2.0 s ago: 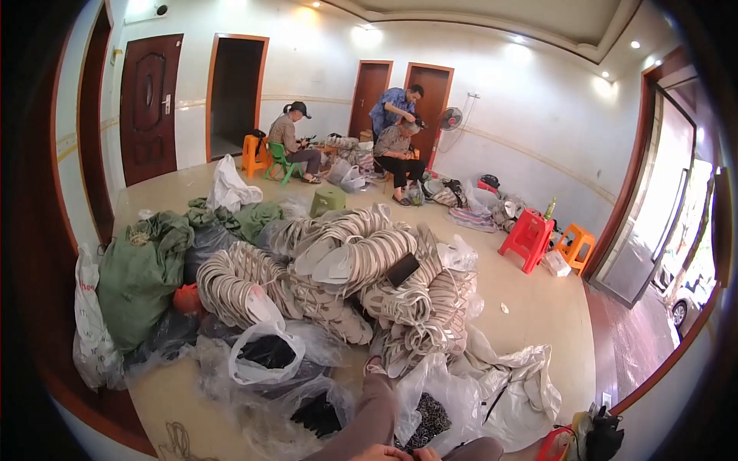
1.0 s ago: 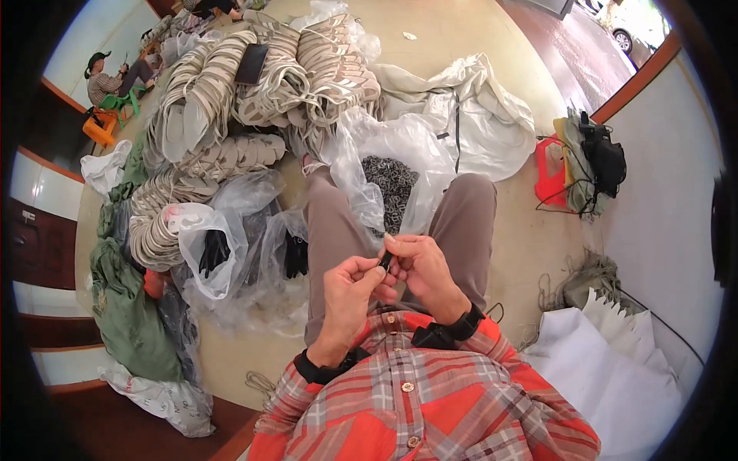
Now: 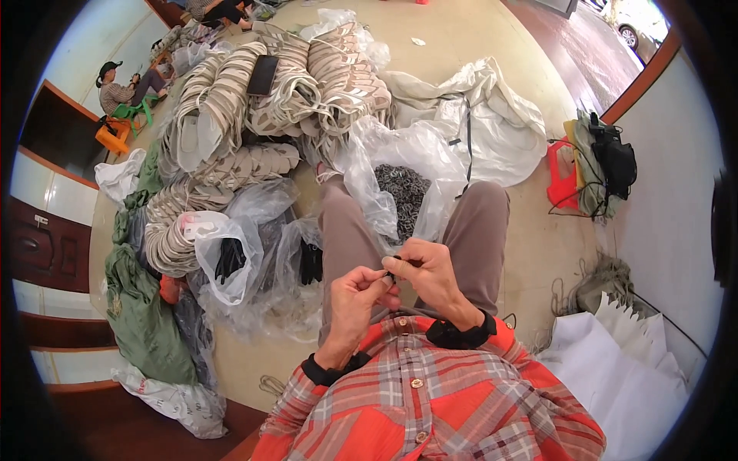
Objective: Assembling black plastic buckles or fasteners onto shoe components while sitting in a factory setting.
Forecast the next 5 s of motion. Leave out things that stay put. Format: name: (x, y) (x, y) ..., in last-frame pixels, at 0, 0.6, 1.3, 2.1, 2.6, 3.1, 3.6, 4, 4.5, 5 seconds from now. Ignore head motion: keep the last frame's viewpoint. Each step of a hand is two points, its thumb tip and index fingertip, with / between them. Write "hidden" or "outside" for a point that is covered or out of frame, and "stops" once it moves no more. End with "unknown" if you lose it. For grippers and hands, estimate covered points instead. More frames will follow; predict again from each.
black strap with buckle: (390, 277) hidden hidden hidden (366, 281) (353, 281) (352, 293) (363, 298) stops
left hand: (386, 280)/(388, 278) (382, 296)/(382, 290) (380, 296)/(386, 292) (374, 291)/(380, 282) (356, 283)/(361, 265) (353, 286)/(351, 266) (372, 296)/(369, 282) (378, 303)/(374, 290) stops
right hand: (386, 262)/(391, 267) (378, 307)/(376, 300) (379, 321)/(376, 302) (390, 313)/(372, 291) (394, 294)/(379, 271) (373, 288)/(368, 276) (372, 289)/(362, 276) (382, 290)/(382, 291) (381, 293)/(378, 286) (380, 292)/(383, 292)

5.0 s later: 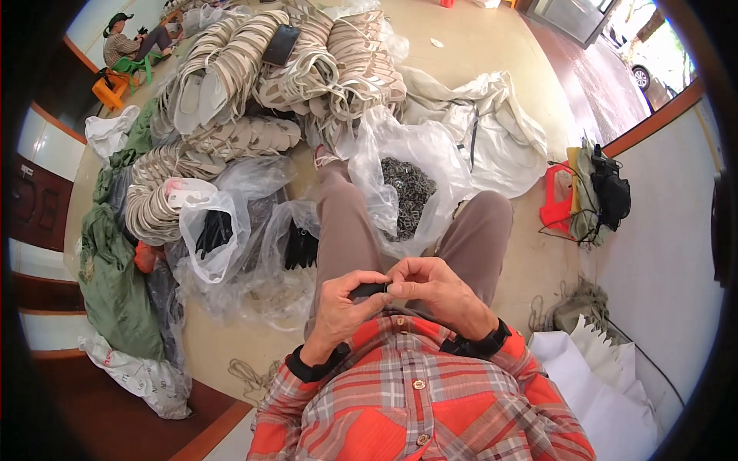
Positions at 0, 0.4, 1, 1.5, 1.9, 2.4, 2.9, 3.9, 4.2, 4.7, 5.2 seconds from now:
black strap with buckle: (371, 289) (370, 294) (377, 298) (370, 299) (360, 277) (294, 283) hidden hidden hidden hidden hidden
black strap: hidden hidden hidden hidden hidden hidden hidden (304, 296) (436, 252) (451, 261) (418, 239)
left hand: (389, 294)/(385, 279) (389, 299)/(385, 282) (393, 312)/(394, 294) (389, 313)/(385, 288) (353, 280)/(357, 261) (289, 258)/(293, 257) (287, 243)/(286, 239) (314, 300)/(308, 284) (406, 212)/(410, 202) (409, 202)/(406, 197) (395, 219)/(401, 212)
right hand: (394, 286)/(395, 285) (394, 290)/(397, 283) (390, 296)/(393, 291) (383, 302)/(386, 305) (366, 270)/(362, 280) (347, 276)/(346, 272) (364, 256)/(362, 259) (330, 285)/(305, 264) (445, 266)/(440, 246) (457, 266)/(448, 256) (428, 252)/(423, 243)

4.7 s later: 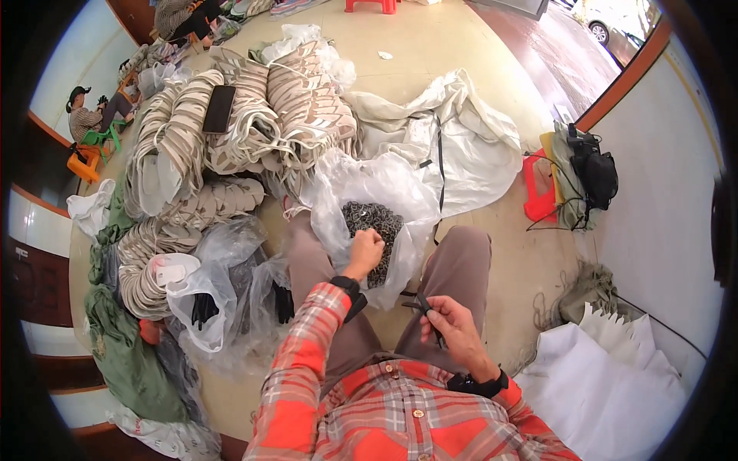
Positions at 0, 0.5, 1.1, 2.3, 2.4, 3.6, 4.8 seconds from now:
black strap: (426, 308) (387, 294) (376, 323) hidden hidden (369, 339) (384, 312)
small metal buckle: hidden (358, 282) (356, 315) hidden hidden hidden hidden
left hand: (382, 242)/(378, 237) (357, 282)/(362, 273) (351, 318)/(353, 302) (373, 328)/(375, 318) stops
right hand: (431, 312)/(422, 303) (398, 306)/(393, 296) (392, 327)/(383, 319) (366, 327)/(382, 322) (372, 326)/(385, 323) (371, 321)/(378, 319) (377, 315)/(383, 310)

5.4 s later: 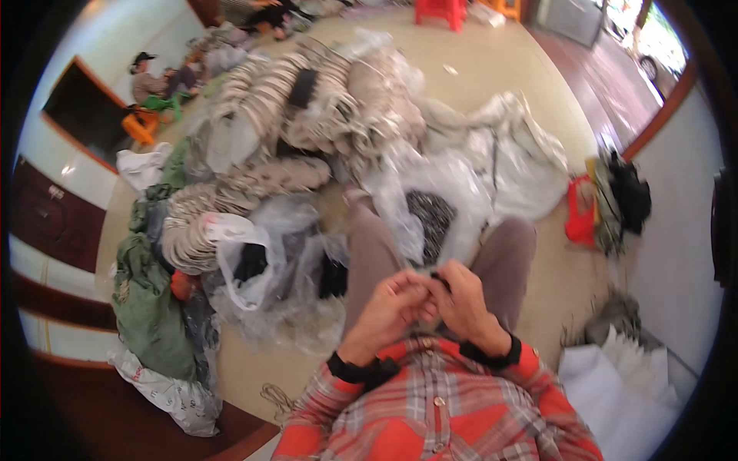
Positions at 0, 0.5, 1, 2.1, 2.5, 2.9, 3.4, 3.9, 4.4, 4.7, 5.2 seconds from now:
black strap: (441, 280) (442, 287) (440, 288) (427, 300) (418, 305) (420, 302) (415, 309) (421, 317) (424, 317) (421, 319) (412, 313)
small metal buckle: hidden hidden hidden hidden (422, 302) (421, 302) (423, 309) (428, 314) (432, 318) (424, 315) (411, 312)
left hand: (422, 287)/(430, 283) (435, 292)/(437, 288) (432, 293)/(434, 289) (425, 299)/(424, 296) (414, 303)/(422, 290) (416, 310)/(418, 292) (421, 317)/(423, 300) (427, 325)/(427, 309) unknown
right hand: (431, 284)/(438, 279) (448, 267)/(449, 283) (447, 268)/(448, 281) (431, 312)/(435, 305) (440, 310)/(445, 295) (429, 307)/(429, 294) (430, 307)/(427, 303) (436, 312)/(437, 312) (436, 314)/(434, 304) (435, 315)/(434, 307) (425, 322)/(424, 304)

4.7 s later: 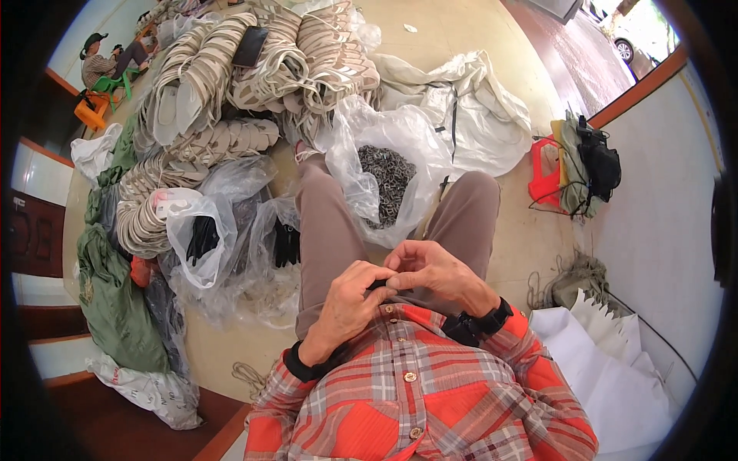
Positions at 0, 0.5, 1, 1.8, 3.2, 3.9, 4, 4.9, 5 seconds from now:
black strap: (378, 284) (368, 277) (339, 268) hidden hidden hidden hidden hidden hidden
small metal buckle: (382, 279) (367, 276) (352, 272) hidden hidden hidden hidden hidden hidden
black strap: hidden hidden hidden hidden hidden (424, 246) (427, 251) (387, 211) (384, 216)
left hand: (389, 292)/(390, 275) (380, 296)/(373, 264) (346, 270)/(338, 248) (285, 245)/(286, 244) (240, 283)/(241, 284) (382, 197)/(384, 186) (382, 197)/(384, 189) (340, 211)/(344, 195) (345, 218)/(352, 204)
right hand: (394, 279)/(391, 270) (384, 286)/(381, 266) (357, 268)/(356, 260) (350, 266)/(350, 263) (317, 263)/(311, 253) (434, 255)/(429, 260) (433, 259)/(430, 266) (398, 218)/(393, 211) (398, 227)/(392, 220)

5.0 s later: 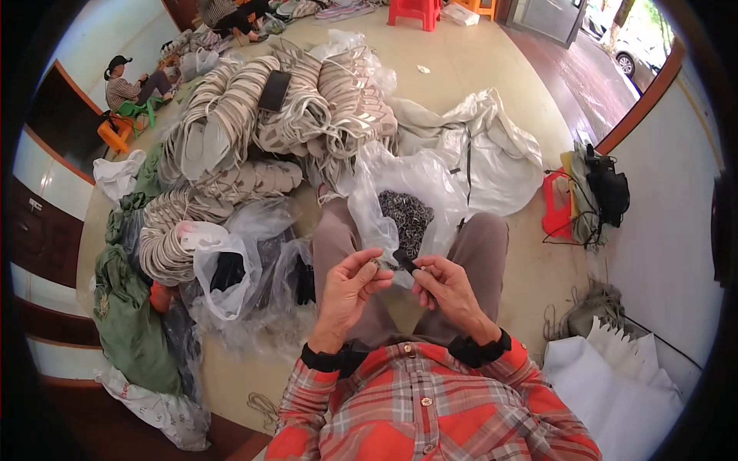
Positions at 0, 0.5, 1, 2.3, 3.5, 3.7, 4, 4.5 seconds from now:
black strap: (407, 264) (401, 299) (409, 309) (402, 325) (393, 303) (394, 302) (389, 302) (405, 314)
small metal buckle: (379, 264) (387, 293) (400, 307) (394, 323) hidden hidden hidden hidden
left hand: (372, 266)/(378, 253) (385, 297)/(390, 280) (396, 315)/(400, 295) (391, 327)/(394, 314) (403, 304)/(397, 297) (402, 302)/(393, 299) (403, 300)/(399, 288) (404, 302)/(398, 289)
right hand: (420, 273)/(414, 267) (416, 302)/(406, 299) (419, 307)/(411, 308) (415, 323)/(407, 322) (400, 297)/(411, 297) (402, 292)/(410, 294) stops

